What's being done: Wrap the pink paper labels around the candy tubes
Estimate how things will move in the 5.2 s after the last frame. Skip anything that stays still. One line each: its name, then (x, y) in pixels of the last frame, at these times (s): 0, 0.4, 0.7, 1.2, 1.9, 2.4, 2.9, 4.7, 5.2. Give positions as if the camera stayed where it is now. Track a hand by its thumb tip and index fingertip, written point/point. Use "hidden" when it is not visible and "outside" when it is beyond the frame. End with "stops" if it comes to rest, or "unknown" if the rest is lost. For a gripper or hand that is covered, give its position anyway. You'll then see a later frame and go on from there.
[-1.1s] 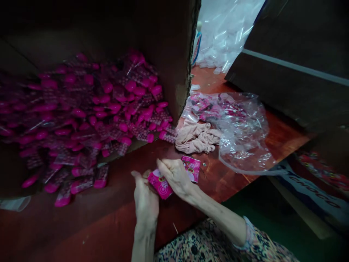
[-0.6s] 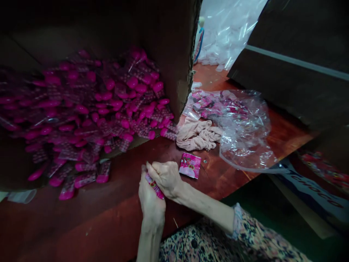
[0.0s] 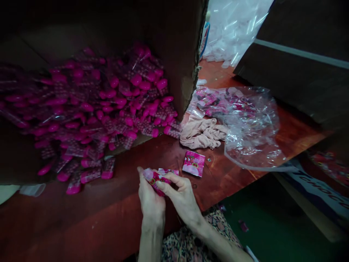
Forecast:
small stack of pink labels: (156, 180) (249, 220) (244, 218) (178, 194) (164, 181) (165, 186) (161, 185) (148, 192) (142, 188)
pink printed label: (168, 174) (168, 174) (168, 174) (168, 180) (136, 199) (128, 199) stops
left hand: (141, 168)/(151, 174) (134, 181)/(139, 194) (134, 186)/(141, 191) (164, 190)/(167, 181) (126, 198)/(124, 195) (163, 187)/(163, 186) (156, 189)/(154, 186) (138, 172)/(149, 174) unknown
right hand: (155, 181)/(153, 182) (239, 201)/(246, 214) (237, 202)/(236, 211) (181, 184)/(180, 192) (169, 182)/(167, 178) (167, 187)/(171, 190) (167, 186)/(163, 180) (141, 177)/(144, 186) (133, 184)/(141, 195)

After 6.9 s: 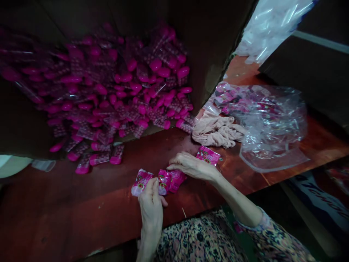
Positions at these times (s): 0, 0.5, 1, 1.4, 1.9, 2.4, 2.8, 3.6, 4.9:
small stack of pink labels: (177, 179) (178, 170) stops
pink printed label: (164, 182) (154, 175) (153, 188) (140, 194) (123, 196) (107, 201) (105, 203) (105, 186) (140, 176)
candy tube with pink cap: hidden hidden hidden hidden hidden hidden hidden (134, 169) (162, 175)
left hand: (157, 181)/(160, 181) (150, 177)/(152, 181) (152, 180)/(152, 178) (137, 185)/(135, 189) (116, 195)/(118, 192) (115, 194)/(114, 194) (108, 195)/(101, 201) (106, 181)/(101, 183) (143, 170)/(144, 171)
right hand: (171, 169)/(171, 169) (164, 174)/(163, 169) (156, 181)/(160, 192) (142, 194)/(146, 203) (129, 198)/(134, 205) (116, 196)/(128, 211) (145, 144)/(140, 140) (127, 163)/(133, 157) (159, 179)/(157, 163)

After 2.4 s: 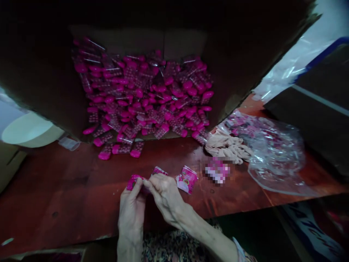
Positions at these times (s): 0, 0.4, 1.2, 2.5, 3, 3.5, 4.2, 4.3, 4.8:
pink printed label: (136, 183) (130, 186) (132, 171) (168, 167) (172, 170) (178, 172) (173, 167) (174, 167) (176, 165)
candy tube with pink cap: hidden hidden (160, 161) (184, 172) (187, 184) (193, 183) (191, 178) stops
left hand: (143, 178)/(140, 179) (132, 180)/(128, 183) (132, 167)/(130, 167) (171, 163)/(171, 164) (181, 171)/(176, 164) (188, 177)/(177, 162) (182, 168)/(180, 167) (181, 166)/(181, 167) (178, 162)/(184, 164)
right hand: (146, 179)/(153, 196) (170, 144)/(165, 139) (156, 155)/(159, 151) (182, 175)/(181, 160) (181, 184)/(182, 161) (186, 184)/(187, 159) (185, 177)/(184, 177) (186, 178)/(184, 177) (187, 179)/(183, 168)

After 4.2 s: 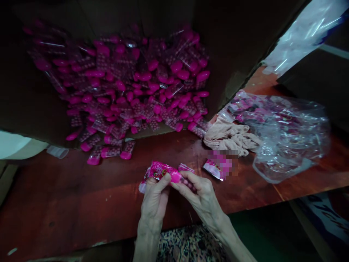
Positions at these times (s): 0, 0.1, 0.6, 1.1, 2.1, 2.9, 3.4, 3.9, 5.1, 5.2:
pink printed label: (160, 172) (161, 172) (162, 170) (163, 169) (168, 170) (166, 169) (169, 168) (165, 169) (157, 174) (156, 173)
candy tube with pink cap: (183, 181) (183, 182) (184, 183) (181, 185) (182, 181) (180, 181) (177, 180) (179, 179) (174, 183) (174, 183)
left hand: (170, 173)/(169, 170) (168, 171)/(170, 170) (164, 167)/(173, 167) (163, 166)/(175, 168) (173, 175)/(173, 174) (173, 176)/(173, 173) (172, 176)/(173, 172) (172, 175)/(172, 173) (168, 177)/(174, 173) (167, 175)/(173, 173)
right hand: (175, 182)/(174, 180) (176, 184)/(175, 181) (176, 185)/(171, 172) (172, 188)/(168, 175) (182, 179)/(177, 169) (181, 175)/(176, 165) (181, 178)/(177, 166) (176, 180)/(178, 166) (173, 189)/(168, 183) (172, 189)/(167, 183)

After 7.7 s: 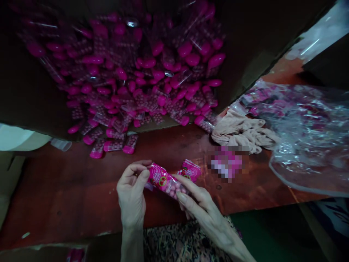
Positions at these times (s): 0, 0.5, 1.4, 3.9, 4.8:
pink printed label: (161, 178) (162, 187) (163, 182) hidden hidden
candy tube with pink cap: (170, 185) (169, 193) (173, 190) hidden hidden
crumpled beige cloth: (242, 134) (242, 134) (242, 134) (270, 135) (266, 136)
left hand: (147, 169)/(145, 171) (154, 179)/(147, 178) (170, 187)/(171, 187) (289, 137)/(292, 140) (156, 185)/(155, 183)
right hand: (182, 194)/(175, 176) (182, 203)/(176, 182) (179, 200)/(174, 193) (300, 140)/(286, 134) (191, 178)/(185, 177)

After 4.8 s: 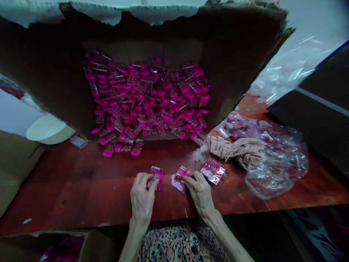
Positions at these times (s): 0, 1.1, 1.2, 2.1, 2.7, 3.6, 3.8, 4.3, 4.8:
small stack of pink labels: (181, 178) (184, 170) stops
pink printed label: (155, 178) (155, 170) stops
pink printed label: hidden (170, 176) (169, 174) (159, 171) (156, 165) (164, 157) (166, 158) (168, 160) (170, 162)
candy tube with pink cap: (197, 139) (197, 139) (197, 139) (195, 142) (172, 174) (175, 178) (175, 179) (178, 177) (180, 177)
left hand: (157, 179)/(157, 178) (172, 174)/(168, 172) (170, 174)/(166, 171) (154, 167)/(152, 164) (150, 158)/(151, 158) (168, 159)/(166, 157) (168, 159)/(168, 159) (174, 166)/(173, 164) (175, 166)/(175, 165)
right hand: (185, 177)/(180, 178) (174, 181)/(173, 178) (175, 178)/(172, 182) (195, 143)/(192, 139) (175, 172)/(169, 176) (181, 175)/(174, 168) (180, 175)/(172, 168) (182, 180)/(179, 165) (183, 181)/(183, 162)

